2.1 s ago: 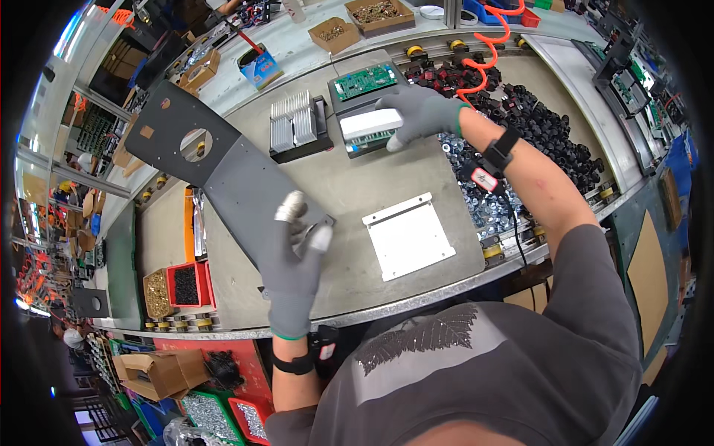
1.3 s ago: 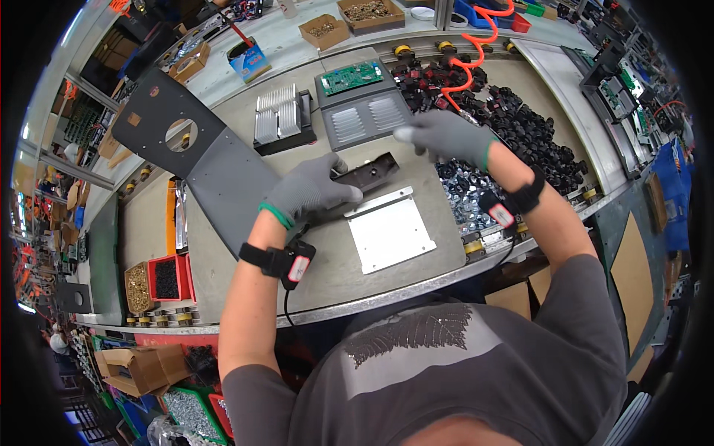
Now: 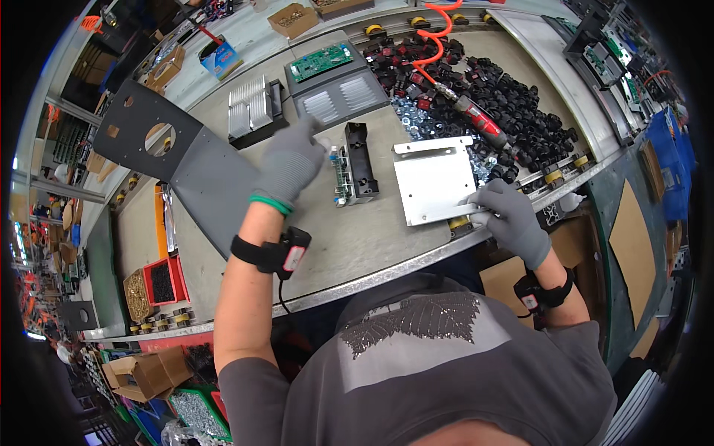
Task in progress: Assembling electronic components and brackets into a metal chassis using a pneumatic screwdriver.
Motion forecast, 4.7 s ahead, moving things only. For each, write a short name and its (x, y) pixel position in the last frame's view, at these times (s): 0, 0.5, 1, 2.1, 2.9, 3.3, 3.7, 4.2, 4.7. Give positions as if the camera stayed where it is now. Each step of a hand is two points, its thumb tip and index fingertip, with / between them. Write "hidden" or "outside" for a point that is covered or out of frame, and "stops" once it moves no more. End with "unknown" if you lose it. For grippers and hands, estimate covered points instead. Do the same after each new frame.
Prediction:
circuit board module with heatsink and black frame: (355, 165) (352, 171) (357, 207) (337, 192) (333, 209) (332, 208) (357, 194) (372, 199) (391, 188)
silver metal bracket plate: (435, 181) (439, 177) (424, 182) (435, 157) (393, 199) (382, 207) (413, 169) (406, 165) (429, 147)
left hand: (326, 149)/(318, 131) (356, 140)/(349, 127) (360, 178)/(361, 149) (302, 219)/(312, 206) (341, 225)/(328, 197) (341, 218)/(323, 192) (360, 221)/(335, 196) (378, 201)/(353, 153) (399, 181)/(374, 131)
right hand: (477, 218)/(475, 201) (477, 219)/(477, 202) (473, 216)/(467, 199) (485, 199)/(481, 181) (455, 224)/(446, 207) (439, 230)/(429, 216) (468, 203)/(460, 187) (451, 207)/(449, 189) (469, 198)/(466, 182)

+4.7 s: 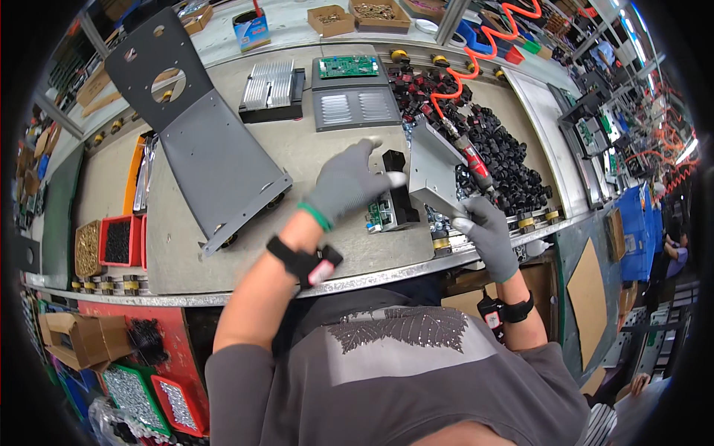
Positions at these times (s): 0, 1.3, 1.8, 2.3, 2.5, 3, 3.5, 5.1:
circuit board module with heatsink and black frame: (393, 198) (340, 181) (336, 186) (346, 187) stops
silver metal bracket plate: (435, 171) (349, 224) (348, 229) (361, 230) stops
red pneumatic screwdriver: (474, 162) (474, 162) (474, 162) (474, 162) (471, 152) (510, 130) (472, 182) (458, 203)
left hand: (401, 194)/(386, 144) (325, 212)/(309, 179) (307, 220)/(303, 189) (174, 251)/(156, 231) (113, 277)/(103, 263) (89, 374)/(82, 364) (177, 414)/(167, 403) (147, 248)/(149, 239)
right hand: (458, 224)/(457, 210) (400, 255)/(393, 240) (386, 265)/(385, 248) (471, 173)/(483, 153) (471, 168)/(483, 150) (504, 135)/(498, 132) (448, 201)/(442, 160) (418, 219)/(419, 195)

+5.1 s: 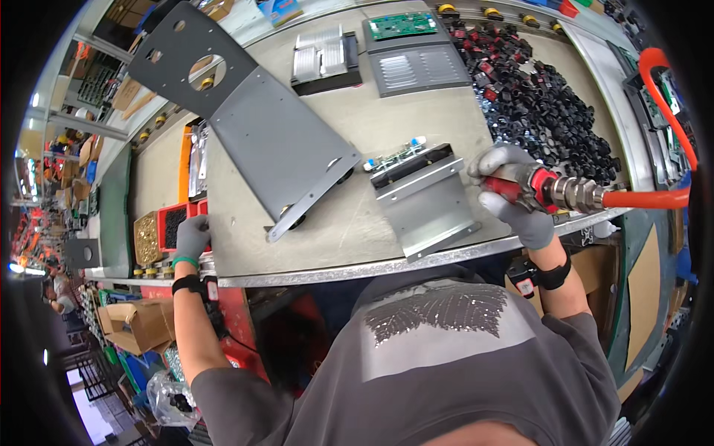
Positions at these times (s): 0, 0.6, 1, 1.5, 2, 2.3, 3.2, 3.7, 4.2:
circuit board module with heatsink and black frame: (407, 159) (407, 159) (407, 159) (407, 159) (407, 159) (407, 159) (407, 159) (416, 154) (420, 151)
red pneumatic screwdriver: (527, 187) (528, 212) (536, 251) (585, 267) (575, 263) (575, 245) (589, 276) (593, 251) (584, 204)
small black screw: hidden hidden hidden hidden hidden (419, 221) (473, 224) (486, 194) (479, 174)
left hand: (207, 231)/(208, 222) (194, 224)/(195, 219) (254, 243)/(253, 232) (336, 233)/(333, 223) (389, 224)/(400, 210) (407, 223)/(423, 212) (403, 217)/(369, 172) (397, 190)/(391, 165) (385, 182)/(383, 172)
right hand: (483, 199)/(484, 173) (488, 198)/(488, 174) (502, 200)/(502, 170) (532, 283)/(558, 241) (527, 288)/(548, 249) (559, 284)/(554, 233) (554, 287)/(566, 239) (542, 211)/(550, 170) (519, 170)/(528, 134)

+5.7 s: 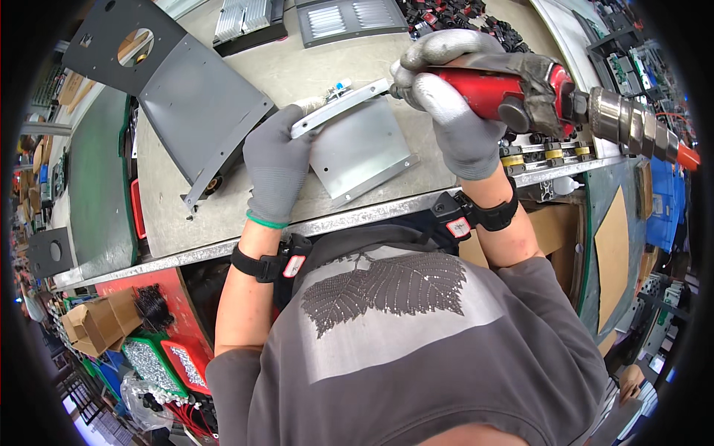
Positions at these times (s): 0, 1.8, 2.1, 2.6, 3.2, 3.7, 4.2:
circuit board module with heatsink and black frame: (337, 93) (307, 108) stops
silver metal bracket plate: (357, 143) (287, 231) stops
red pneumatic screwdriver: (496, 91) (466, 174) (459, 187) (431, 221) (414, 249) (412, 265) (404, 260)
left hand: (310, 130)/(307, 116) (305, 169)/(300, 145) (288, 155)/(306, 142) (298, 162)/(307, 139) (275, 145)/(300, 142) (286, 139)/(305, 139) (288, 150)/(304, 138)
right hand: (415, 86)/(426, 55) (377, 229)/(340, 121) (343, 244)/(331, 165) (331, 261)/(317, 182) (333, 278)/(314, 203) (321, 274)/(299, 202) (307, 278)/(294, 211)

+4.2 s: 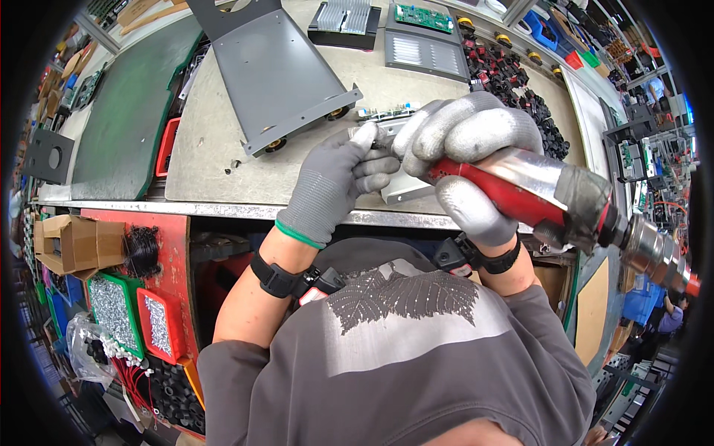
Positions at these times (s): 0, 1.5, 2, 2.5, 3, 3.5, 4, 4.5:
silver metal bracket plate: (402, 184) (391, 170) (386, 168) (373, 172) (366, 173) (379, 170) (449, 146) (450, 144)
red pneumatic screwdriver: (519, 190) (492, 172) (473, 164) (450, 184) (452, 174) (457, 170) (588, 152) (549, 102)
small black screw: hidden hidden hidden hidden hidden hidden (447, 126) (475, 119)
small black screw: hidden (372, 152) (365, 141) (356, 139) (354, 139) hidden hidden hidden
left hand: (364, 138)/(378, 135) (385, 160)/(373, 116) (385, 157)/(375, 118) (390, 156)/(377, 121) (388, 156)/(379, 117) (388, 155)/(377, 119) (383, 125)/(379, 127) (373, 122)/(371, 117)
right hand: (434, 204)/(450, 149) (453, 173)/(471, 131) (417, 158)/(435, 123) (394, 175)/(415, 144) (397, 158)/(415, 140) (407, 166)/(426, 138) (565, 138)/(569, 100) (503, 90)/(517, 71)

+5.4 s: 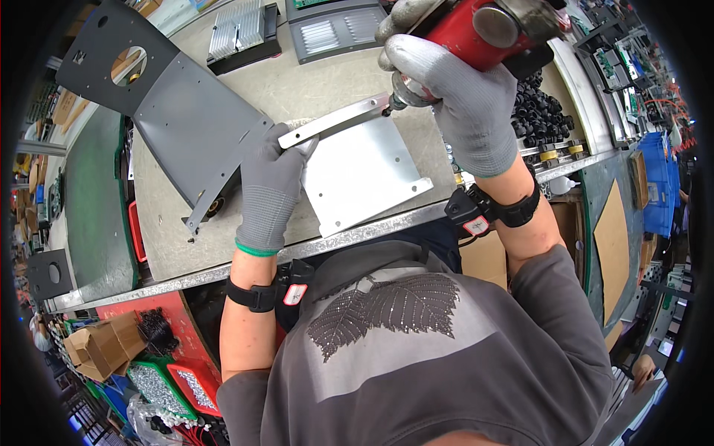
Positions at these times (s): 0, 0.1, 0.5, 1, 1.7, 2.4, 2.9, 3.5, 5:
circuit board module with heatsink and black frame: hidden hidden hidden (347, 127) (332, 94) (332, 94) (332, 94) (332, 94) (382, 72)
silver metal bracket plate: (357, 167) (358, 166) (360, 166) (358, 169) (376, 147) (376, 147) (376, 147) (376, 147) (404, 118)
red pneumatic screwdriver: (474, 36) (474, 32) (447, 23) (470, 39) (465, 150) (579, 296) (620, 159) (624, 66) (464, 123)
black module with finned heatsink and wires: (243, 36) (243, 36) (243, 36) (243, 36) (243, 36) (243, 36) (243, 36) (243, 36) (214, 58)
small black screw: (191, 240) (191, 240) (191, 240) (191, 240) (221, 209) (280, 158) (309, 109) (403, 8) hidden
left hand: (303, 145)/(309, 136) (304, 145)/(310, 136) (308, 141)/(311, 139) (307, 145)/(308, 135) (188, 239)/(174, 227) (244, 160)/(260, 133) (281, 106)/(301, 84) (272, 39)/(268, 32) (163, 79)/(161, 71)
right hand: (399, 51)/(413, 11) (393, 49)/(408, 13) (389, 23)/outside (410, 68)/(401, 32) (419, 203)/(413, 102) (471, 351)/(563, 225) (484, 212)/(497, 43) (579, 69)/outside (459, 134)/(422, 123)

